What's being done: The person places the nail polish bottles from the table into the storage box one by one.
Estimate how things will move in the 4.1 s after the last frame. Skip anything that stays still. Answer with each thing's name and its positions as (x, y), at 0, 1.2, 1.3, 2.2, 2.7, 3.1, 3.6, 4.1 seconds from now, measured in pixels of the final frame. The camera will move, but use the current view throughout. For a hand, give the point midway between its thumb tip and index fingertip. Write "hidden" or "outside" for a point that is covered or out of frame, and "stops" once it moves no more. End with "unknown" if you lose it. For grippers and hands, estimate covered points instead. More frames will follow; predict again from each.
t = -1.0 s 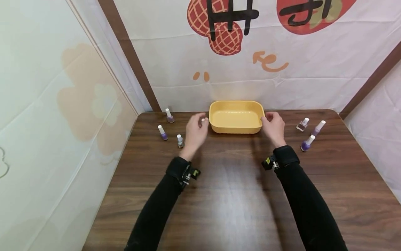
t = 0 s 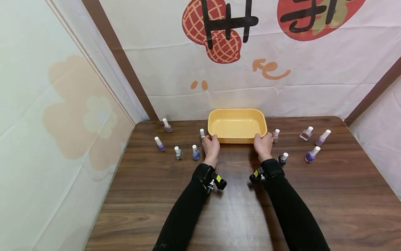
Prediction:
yellow plastic storage box: (237, 126) (238, 137) (238, 139) (237, 160) (236, 172) (237, 183) (237, 184) (239, 178)
left hand: (204, 135) (204, 144) (204, 147) (201, 173) (197, 188) (194, 201) (197, 200) (199, 190)
right hand: (253, 134) (258, 138) (258, 140) (261, 161) (261, 173) (264, 187) (265, 188) (267, 182)

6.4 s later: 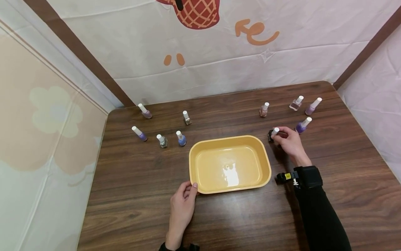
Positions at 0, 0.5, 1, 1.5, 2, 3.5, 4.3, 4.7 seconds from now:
black nail polish bottle: (274, 135) (273, 134) (273, 134) (274, 131) (270, 126) (221, 135) (209, 142) (208, 144)
right hand: (265, 132) (265, 133) (264, 132) (265, 130) (261, 126) (213, 136) (201, 145) (200, 146)

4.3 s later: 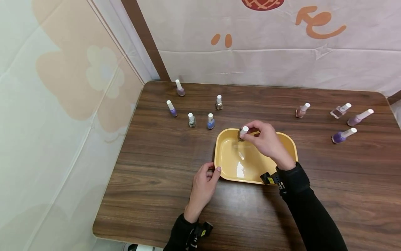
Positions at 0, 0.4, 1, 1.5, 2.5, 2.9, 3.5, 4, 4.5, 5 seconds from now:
black nail polish bottle: (243, 132) (240, 134) (237, 135) (232, 139) (228, 141) stops
right hand: (234, 134) (231, 135) (227, 135) (222, 140) (219, 141) (218, 142) (218, 142) (217, 142) (219, 140) (230, 136)

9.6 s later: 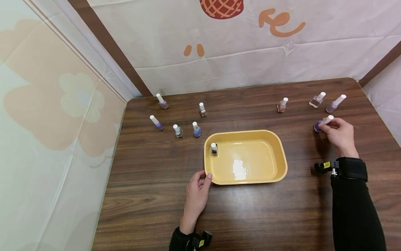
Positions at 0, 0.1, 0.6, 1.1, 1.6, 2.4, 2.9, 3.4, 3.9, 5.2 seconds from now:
dark purple nail polish bottle: (323, 123) (324, 124) (323, 124) (324, 123) (320, 117) (299, 111) (277, 116) (268, 120) (260, 123) (238, 132)
right hand: (311, 123) (311, 123) (312, 123) (312, 122) (309, 116) (287, 111) (265, 116) (258, 121) (249, 123) (229, 133)

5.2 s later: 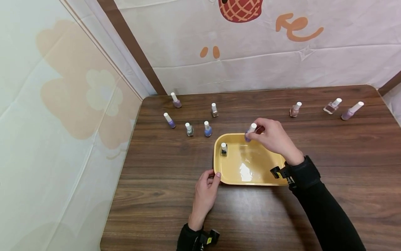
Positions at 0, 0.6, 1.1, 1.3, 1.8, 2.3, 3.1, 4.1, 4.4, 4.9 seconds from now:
dark purple nail polish bottle: (251, 132) (245, 138) (243, 140) (242, 142) (241, 143) (240, 144) stops
right hand: (241, 134) (234, 139) (232, 143) (231, 144) stops

